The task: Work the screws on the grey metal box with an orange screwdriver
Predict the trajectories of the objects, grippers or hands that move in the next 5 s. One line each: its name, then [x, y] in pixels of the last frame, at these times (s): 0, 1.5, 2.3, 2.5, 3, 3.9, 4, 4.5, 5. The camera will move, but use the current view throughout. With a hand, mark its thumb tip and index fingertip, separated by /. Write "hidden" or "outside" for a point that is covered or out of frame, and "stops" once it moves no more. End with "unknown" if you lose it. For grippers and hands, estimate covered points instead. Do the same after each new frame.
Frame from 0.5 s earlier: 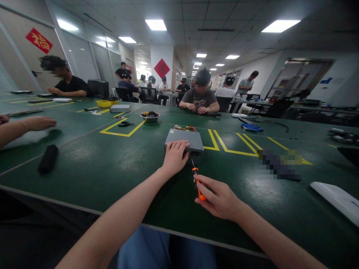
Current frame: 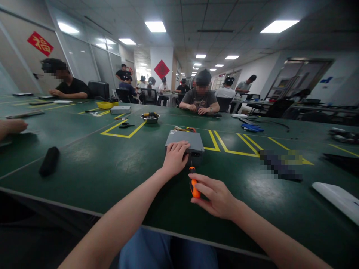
right hand: [191, 200]/[187, 187] [188, 203]/[182, 188] [186, 203]/[187, 190] [186, 205]/[188, 190] [188, 202]/[182, 188] [189, 204]/[185, 187] [192, 202]/[184, 187] [194, 200]/[187, 187] [197, 198]/[192, 185]

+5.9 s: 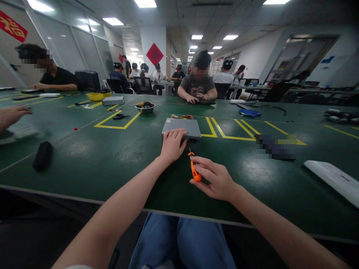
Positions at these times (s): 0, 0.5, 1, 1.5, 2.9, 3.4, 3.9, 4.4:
right hand: [189, 181]/[187, 170] [186, 184]/[180, 171] [184, 187]/[180, 174] [182, 185]/[185, 171] [185, 183]/[178, 169] [182, 185]/[180, 174] stops

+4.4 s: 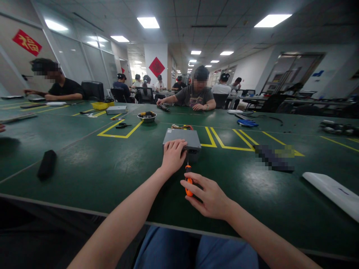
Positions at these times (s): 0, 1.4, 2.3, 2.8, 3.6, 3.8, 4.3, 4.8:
orange and black screwdriver: [188, 178] [195, 175] [203, 171] [203, 175] stops
right hand: [184, 196]/[179, 184] [194, 184]/[187, 177] [200, 188]/[194, 172] [197, 189]/[195, 178] [197, 193]/[191, 181] [194, 194]/[196, 183] [202, 195]/[199, 182] [195, 193]/[195, 182]

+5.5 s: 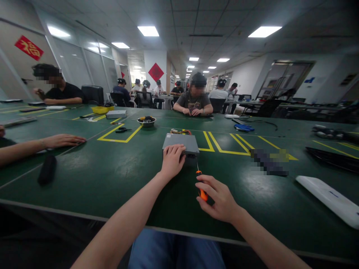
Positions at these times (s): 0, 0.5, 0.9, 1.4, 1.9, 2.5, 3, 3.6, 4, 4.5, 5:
orange and black screwdriver: [201, 182] [200, 180] [201, 182] [198, 182] [197, 182] [200, 182] [199, 182] [196, 182] [193, 183] [196, 179] [202, 174]
right hand: [195, 196]/[192, 187] [193, 199]/[194, 186] [197, 198]/[195, 187] [192, 200]/[192, 188] [190, 201]/[188, 188] [189, 201]/[194, 188] [193, 198]/[193, 188] [191, 199]/[185, 187] [187, 200]/[183, 188] [190, 196]/[191, 184] [199, 184]/[198, 179]

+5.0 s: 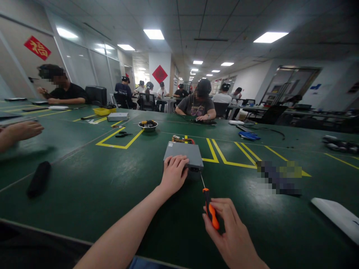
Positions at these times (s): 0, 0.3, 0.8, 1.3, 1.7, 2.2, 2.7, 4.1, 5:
orange and black screwdriver: [208, 200] [209, 201] [208, 203] [211, 199] [215, 205] [204, 199] [195, 205] [194, 203] [192, 202]
right hand: [205, 213]/[204, 206] [205, 218]/[199, 203] [210, 212]/[198, 206] [207, 212]/[200, 208] [206, 212]/[206, 213] [199, 210]/[198, 207] [188, 233]/[184, 208] [190, 229]/[182, 209] [188, 230]/[180, 212]

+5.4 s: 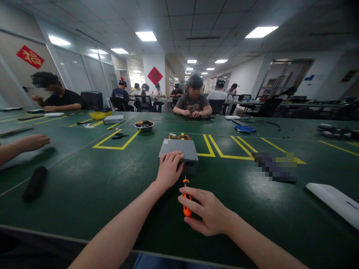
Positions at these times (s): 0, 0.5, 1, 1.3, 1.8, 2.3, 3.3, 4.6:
orange and black screwdriver: [186, 193] [187, 193] [189, 193] [191, 194] [191, 196] [185, 198] [188, 196] [205, 196]
right hand: [181, 219]/[175, 201] [184, 218]/[176, 201] [183, 216]/[179, 200] [186, 223]/[182, 198] [184, 227]/[183, 201] [179, 221]/[177, 203] [184, 212]/[179, 203] [199, 213]/[194, 198]

